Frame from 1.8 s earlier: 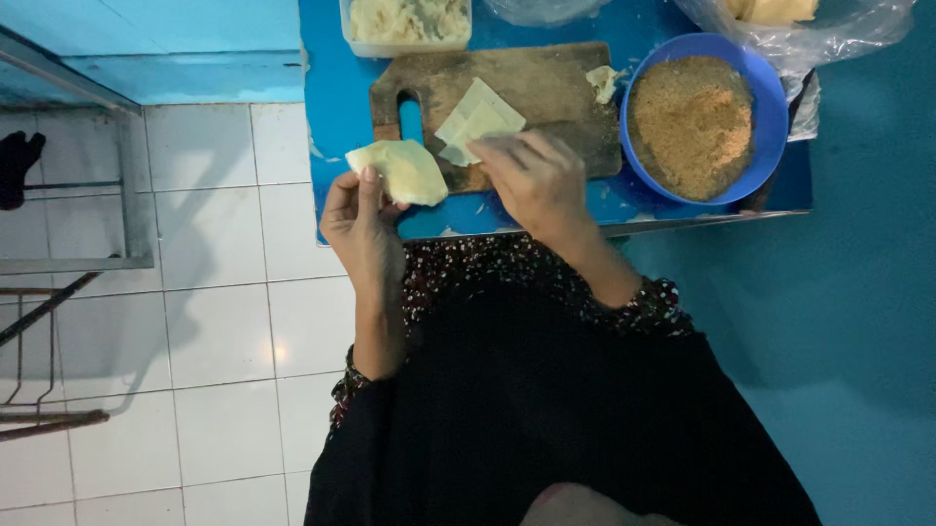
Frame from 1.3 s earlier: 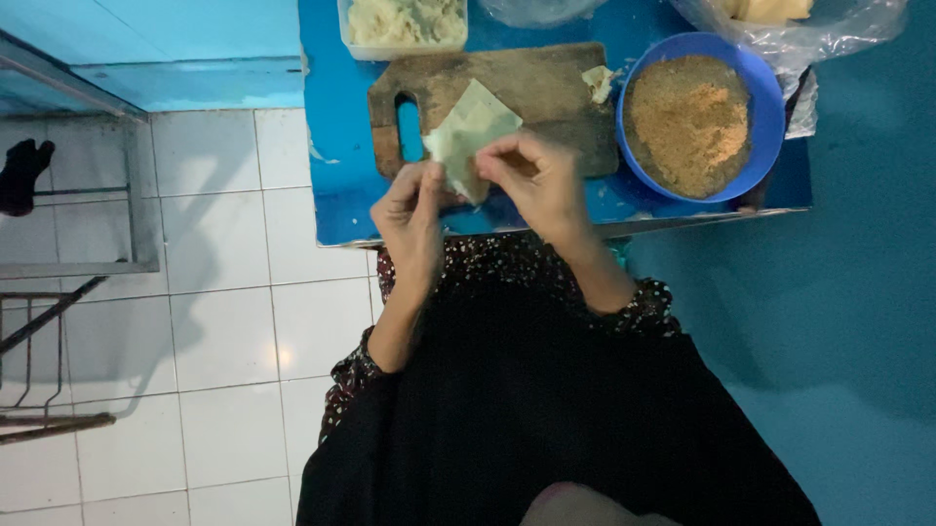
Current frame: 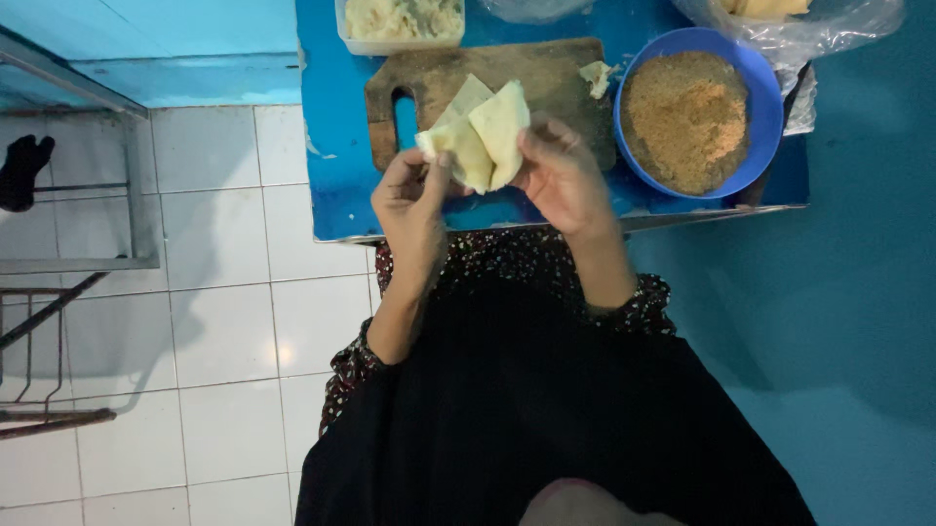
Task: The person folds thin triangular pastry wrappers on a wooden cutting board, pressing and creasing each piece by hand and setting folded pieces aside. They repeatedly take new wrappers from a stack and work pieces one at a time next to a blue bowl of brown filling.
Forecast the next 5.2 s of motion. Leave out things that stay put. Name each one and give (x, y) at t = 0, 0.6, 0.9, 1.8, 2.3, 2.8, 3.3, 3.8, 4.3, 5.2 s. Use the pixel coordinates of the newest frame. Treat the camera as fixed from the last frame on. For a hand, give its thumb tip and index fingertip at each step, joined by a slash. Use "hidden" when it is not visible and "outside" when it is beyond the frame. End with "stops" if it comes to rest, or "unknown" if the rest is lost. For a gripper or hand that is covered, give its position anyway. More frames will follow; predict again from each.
stack of triangular pastry wrappers: (458, 153) (466, 168) (459, 166) (370, 184) stops
thin triangular pastry wrapper: (502, 127) (482, 150) (504, 131) (470, 155) (483, 155) stops
left hand: (443, 157)/(447, 153) (457, 167)/(463, 173) (435, 167)/(439, 174) (345, 186)/(315, 146) (497, 160)/(491, 141) (497, 160)/(491, 141) (495, 160)/(488, 141) (497, 161)/(490, 143) (495, 158)/(487, 140) (445, 178)/(429, 175)
right hand: (523, 141)/(518, 132) (491, 180)/(498, 167) (513, 143)/(515, 127) (457, 193)/(473, 162) unknown

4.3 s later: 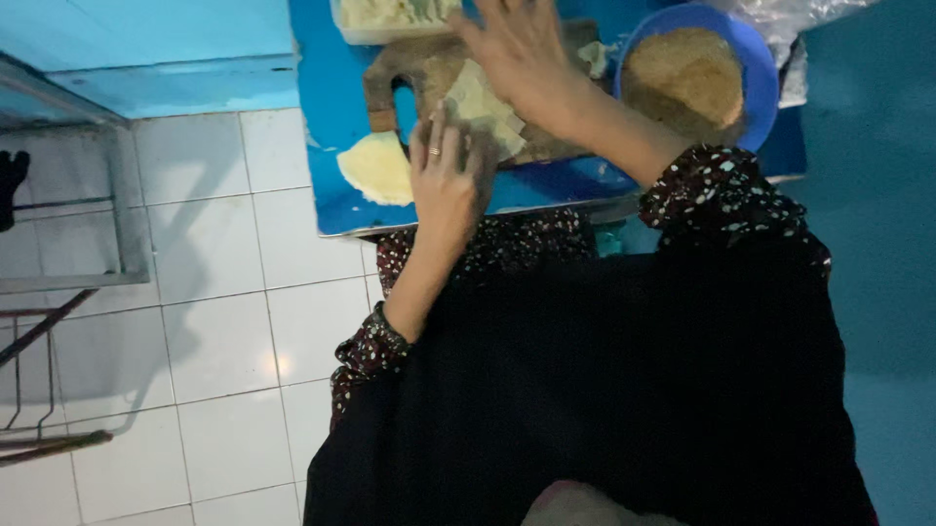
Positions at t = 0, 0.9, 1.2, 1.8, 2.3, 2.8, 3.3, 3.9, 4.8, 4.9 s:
thin triangular pastry wrapper: (490, 127) (490, 127) (490, 127) (463, 146) (480, 146) (480, 143) (472, 136) stops
left hand: (491, 149)/(481, 131) (441, 171)/(425, 168) (443, 176)/(429, 176) (444, 172)/(438, 173) (463, 172)/(462, 163) (470, 174)/(465, 163) (470, 173)/(460, 171) (458, 171)/(449, 178) (462, 157)/(450, 155) (462, 155)/(450, 152)
right hand: (487, 42)/(450, 11) (640, 150)/(636, 101) (652, 115)/(676, 76) (482, 163)/(489, 134) (506, 173)/(527, 154) (506, 173)/(525, 162) (505, 162)/(509, 145) (485, 190)/(487, 168) (490, 151)/(491, 148) (493, 161)/(494, 152)

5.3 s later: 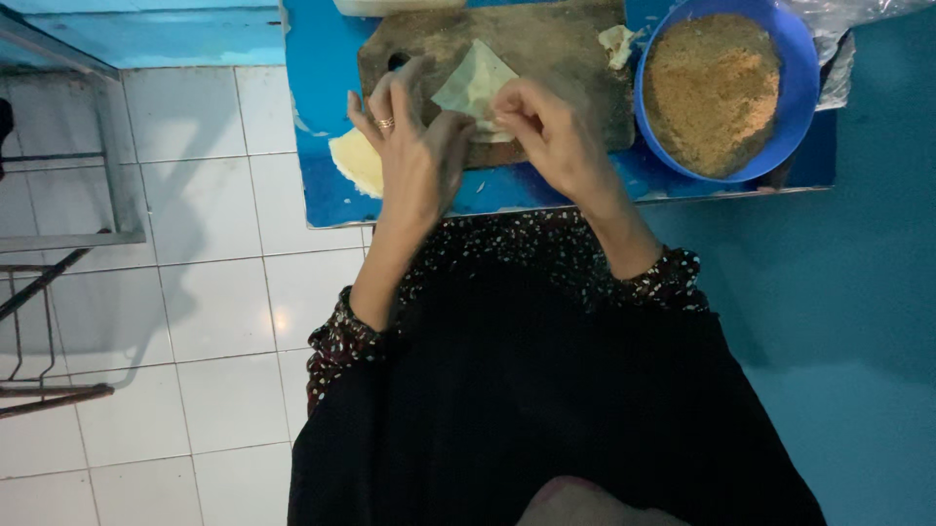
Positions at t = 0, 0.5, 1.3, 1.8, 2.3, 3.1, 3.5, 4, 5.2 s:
thin triangular pastry wrapper: (487, 126) (487, 125) (475, 78) (489, 68) hidden hidden hidden hidden hidden
left hand: (470, 131)/(460, 126) (471, 122)/(462, 116) (443, 116)/(454, 60) (468, 125)/(442, 100) (472, 129)/(452, 127) (447, 135)/(431, 137) (452, 137)/(437, 134) (475, 132)/(465, 130) (466, 150)/(464, 140)
right hand: (505, 118)/(503, 111) (497, 123)/(502, 106) (495, 90)/(492, 59) (490, 74)/(505, 49) (680, 8)/outside (653, 102)/(684, 84) (486, 135)/(483, 118) (521, 125)/(540, 120) (501, 162)/(505, 137)

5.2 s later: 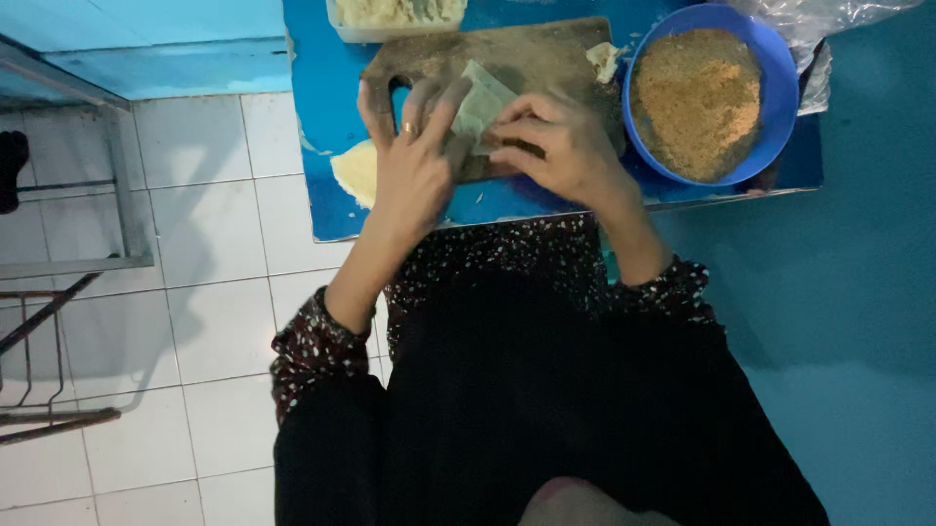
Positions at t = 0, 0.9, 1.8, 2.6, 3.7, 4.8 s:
thin triangular pastry wrapper: (478, 120) (475, 114) (473, 110) (474, 115) (474, 101) (468, 88)
left hand: (461, 150)/(459, 141) (457, 134)/(456, 113) (460, 126)/(448, 80) (468, 134)/(467, 113) (454, 99)/(459, 62) (458, 120)/(460, 88)
right hand: (495, 161)/(498, 136) (491, 133)/(496, 120) (491, 114)/(501, 110) (491, 128)/(503, 115) (496, 102)/(501, 99) (492, 105)/(485, 93)

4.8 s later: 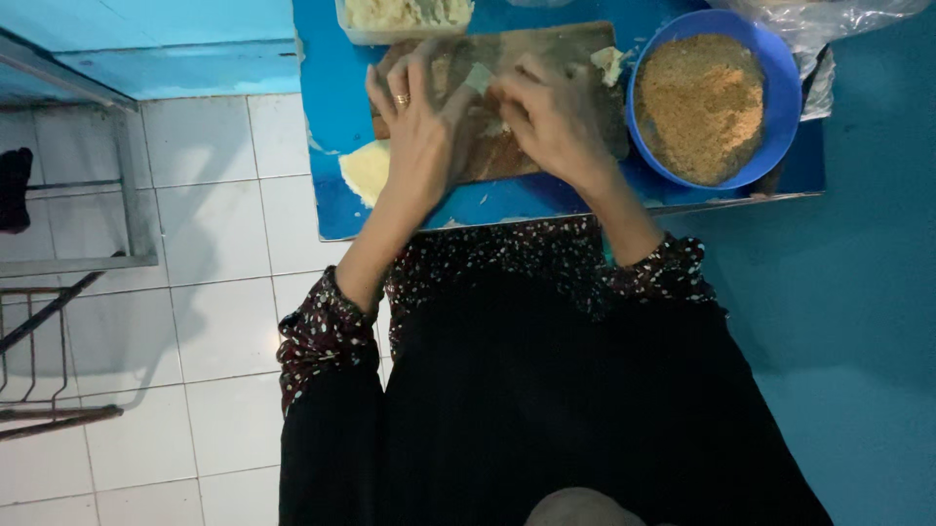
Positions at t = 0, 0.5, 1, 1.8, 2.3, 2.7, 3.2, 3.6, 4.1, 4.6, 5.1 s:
thin triangular pastry wrapper: (478, 85) (475, 82) (474, 72) (488, 88) (487, 122) (477, 136) (477, 131) (455, 138) (463, 161) (442, 168) (429, 160)
left hand: (467, 117)/(470, 86) (465, 111)/(461, 99) (451, 105)/(452, 72) (469, 159)/(476, 142) (483, 144)/(463, 103) (460, 144)/(453, 136) (455, 146)/(448, 119) (443, 146)/(439, 124) (452, 171)/(444, 154) (450, 178)/(435, 156) (448, 170)/(409, 107)
right hand: (502, 103)/(495, 91) (501, 99)/(495, 84) (498, 68)/(499, 49) (492, 88)/(502, 71) (507, 130)/(502, 114) (477, 144)/(480, 118) (477, 136)/(485, 99) (513, 141)/(525, 81) (488, 159)/(493, 115) (478, 164)/(502, 118) (493, 145)/(507, 110)

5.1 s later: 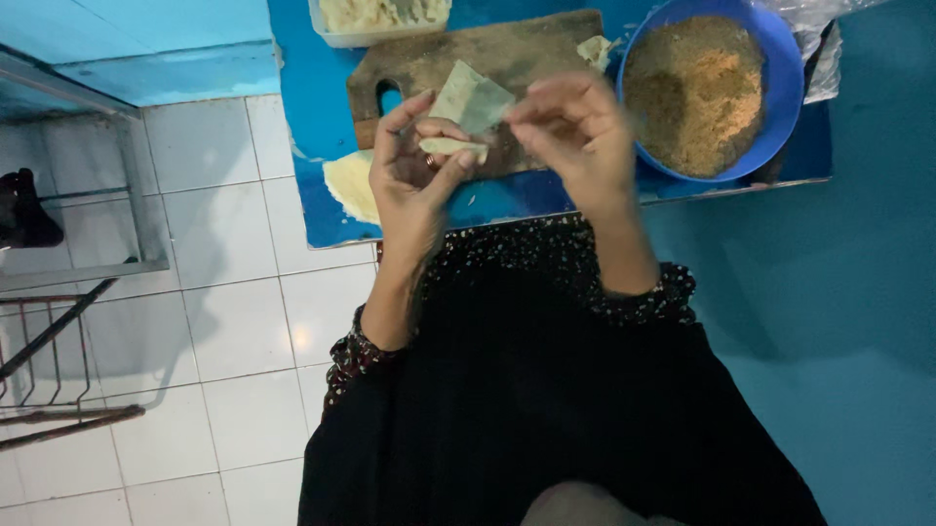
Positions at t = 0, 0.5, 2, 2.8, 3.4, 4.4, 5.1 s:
thin triangular pastry wrapper: (471, 99) (471, 99) (471, 99) (471, 99) (472, 115) (458, 149) (443, 168)
left hand: (473, 158)/(431, 95) (454, 165)/(463, 147) (465, 167)/(467, 149) (435, 119)/(416, 108) (444, 124)/(424, 108) (439, 157)/(439, 139) (415, 169)/(418, 149)
right hand: (516, 130)/(531, 94) (490, 131)/(489, 103) (489, 144)/(504, 101) (666, 1)/outside (644, 130)/(644, 112) (656, 134)/(656, 120) (631, 125)/(638, 111)

